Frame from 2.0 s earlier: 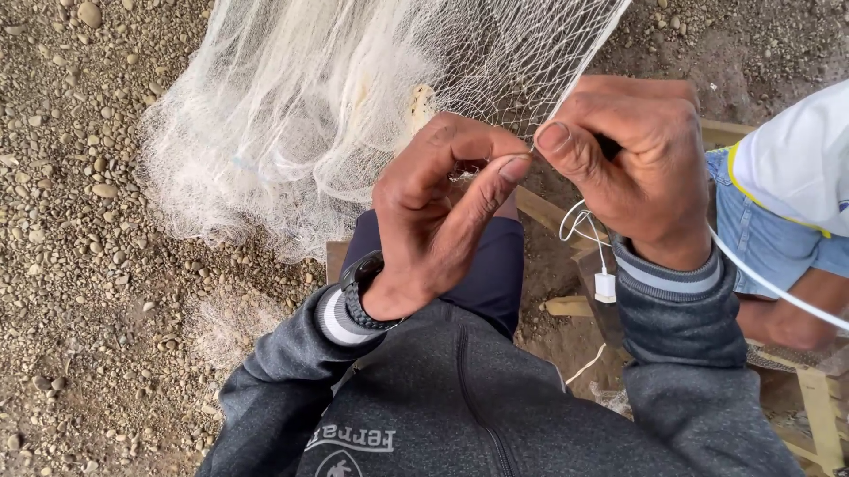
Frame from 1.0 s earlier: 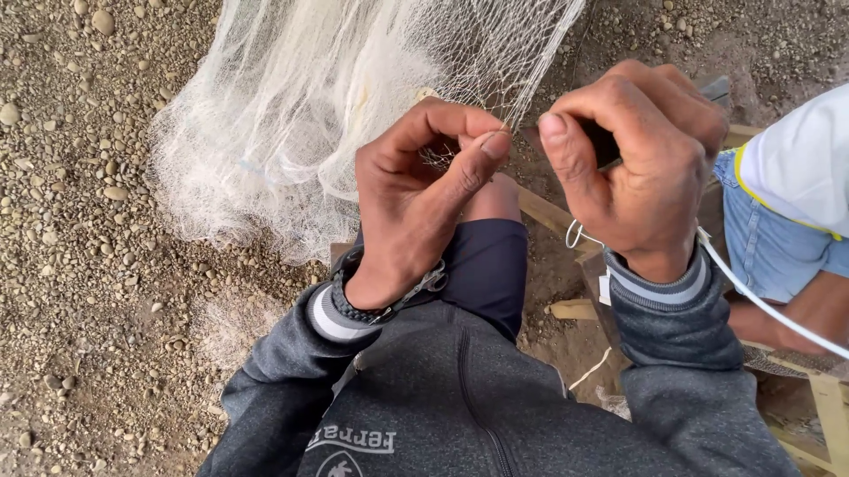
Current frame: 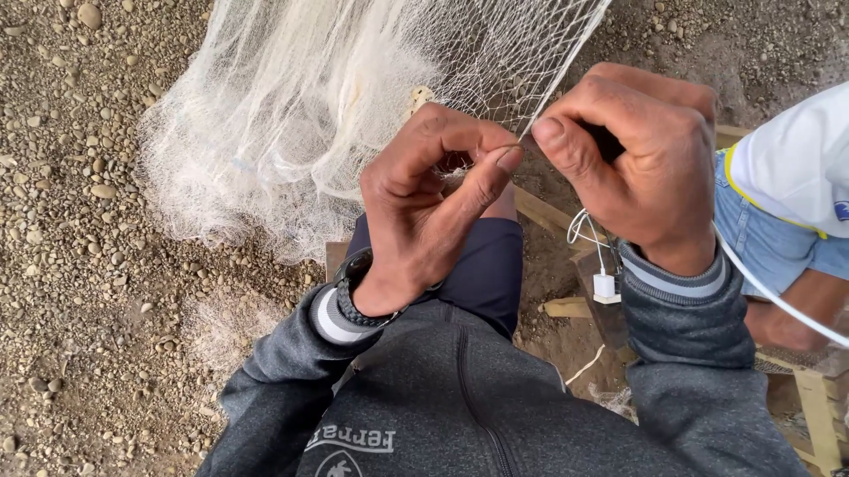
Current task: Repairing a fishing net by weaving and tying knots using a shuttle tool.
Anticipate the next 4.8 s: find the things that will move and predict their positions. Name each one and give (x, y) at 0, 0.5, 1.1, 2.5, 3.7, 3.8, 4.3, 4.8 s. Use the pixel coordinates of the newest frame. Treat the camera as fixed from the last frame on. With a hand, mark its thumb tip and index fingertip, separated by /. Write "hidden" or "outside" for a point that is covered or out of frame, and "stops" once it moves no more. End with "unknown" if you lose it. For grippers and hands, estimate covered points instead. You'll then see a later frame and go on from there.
dark knife with gray handle: (608, 139) (602, 136) (630, 137) (611, 136) (622, 135) (623, 135) (616, 134) (615, 132)
left hand: (512, 157)/(508, 151) (514, 162)/(510, 152) (517, 139)/(516, 109) (513, 150)/(508, 144) (500, 138)/(494, 128) (489, 120)/(480, 116) (514, 127)/(514, 84) (503, 127)/(511, 122)
right hand: (536, 116)/(545, 137) (532, 117)/(554, 158) (583, 92)/(579, 126) (541, 109)/(555, 124) (596, 101)/(567, 163) (601, 86)/(561, 136) (564, 94)/(573, 131) (556, 95)/(574, 123)

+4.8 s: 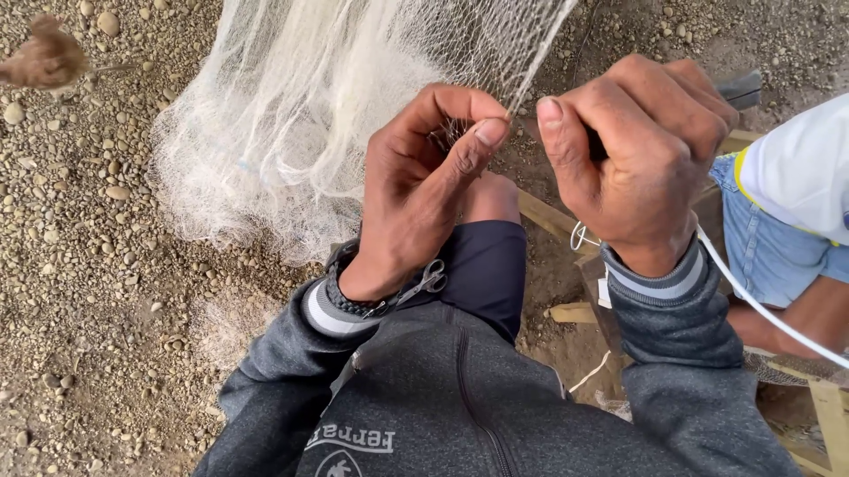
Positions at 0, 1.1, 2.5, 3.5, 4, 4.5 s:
white fishing net: (348, 103) (352, 105) (339, 99) (329, 107) (338, 105) (344, 105)
dark knife with gray handle: (608, 133) (600, 140) (612, 152) (587, 133) (587, 135) (584, 127)
left hand: (495, 127)/(503, 123) (505, 146)/(508, 140) (501, 135)/(495, 110) (485, 136)/(482, 130) (493, 140)/(493, 136) (501, 142)/(503, 132)
right hand: (549, 96)/(568, 124) (537, 114)/(559, 135) (570, 107)/(543, 133) (524, 99)/(549, 126) (527, 95)/(542, 128) (517, 103)/(545, 149)

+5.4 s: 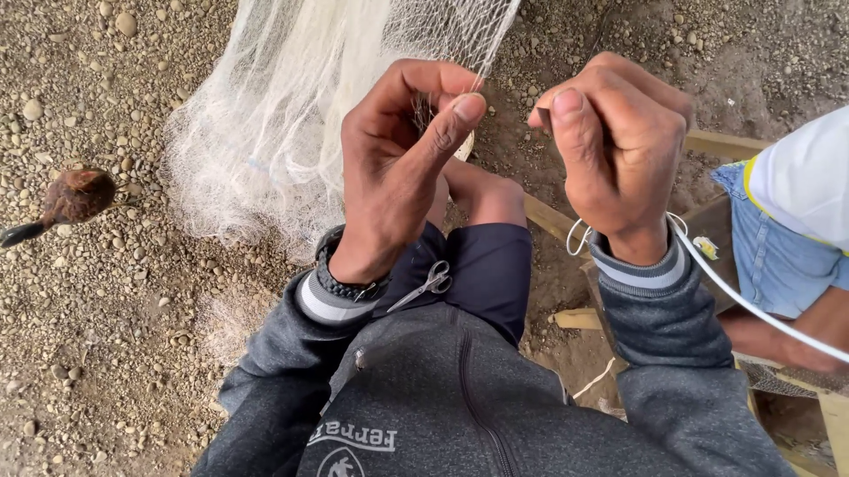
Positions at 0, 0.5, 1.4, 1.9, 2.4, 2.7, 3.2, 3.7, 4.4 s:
dark knife with gray handle: (606, 133) (577, 114) (576, 117) (574, 118) (598, 118) (591, 120) (582, 120) (576, 120) (575, 127)
left hand: (471, 103)/(473, 87) (468, 113)/(474, 101) (481, 125)/(488, 117) (489, 135)/(492, 124) (461, 95)/(465, 94) (492, 109)/(492, 67) (485, 117)/(487, 109) (486, 122)/(490, 113) (485, 134)/(491, 123)
right hand: (565, 88)/(537, 120) (512, 82)/(527, 93) (509, 102)/(522, 118) (506, 94)/(537, 142) (552, 83)/(529, 114) (541, 91)/(539, 108) (523, 90)/(536, 104) (518, 84)/(535, 117) (511, 105)/(524, 131)

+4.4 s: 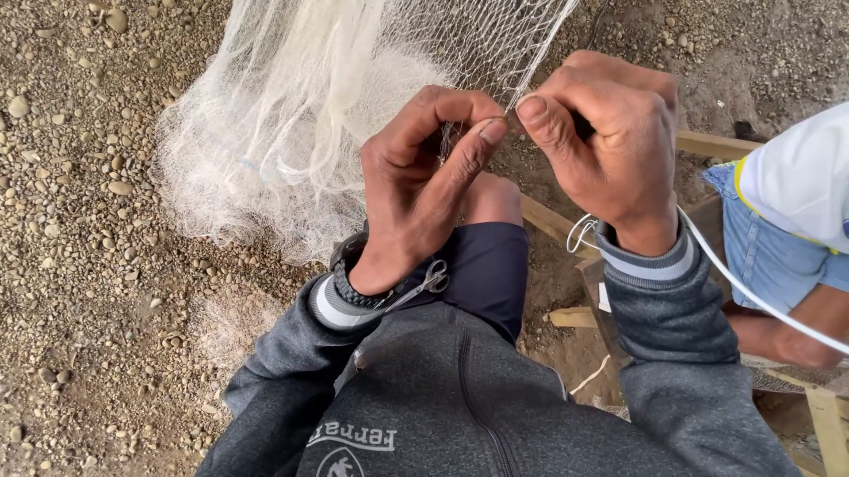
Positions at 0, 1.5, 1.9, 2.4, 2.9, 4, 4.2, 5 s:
dark knife with gray handle: (581, 126) (591, 111) (591, 114) (579, 119) (585, 120) (595, 108) (597, 115) (599, 121)
left hand: (494, 132)/(499, 121) (492, 117)/(491, 115) (499, 124)/(497, 118) (504, 129)/(502, 112) (511, 134)/(510, 118) (476, 109)/(478, 103) (480, 114)/(483, 104) (492, 119)/(494, 106)
right hand: (519, 103)/(529, 130) (527, 86)/(543, 100) (527, 87)/(539, 104) (516, 104)/(522, 124) (522, 95)/(544, 143) (528, 83)/(524, 93) (537, 86)/(535, 98) (532, 89)/(538, 98)

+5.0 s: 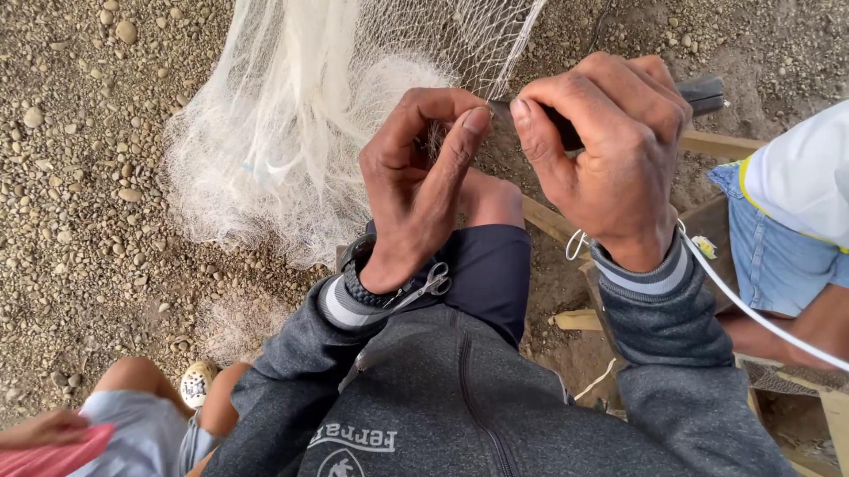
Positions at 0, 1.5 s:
white fishing net: (338, 103) (356, 106)
left hand: (479, 121)/(482, 109) (500, 139)/(505, 132)
right hand: (519, 92)/(527, 101) (512, 101)/(533, 152)

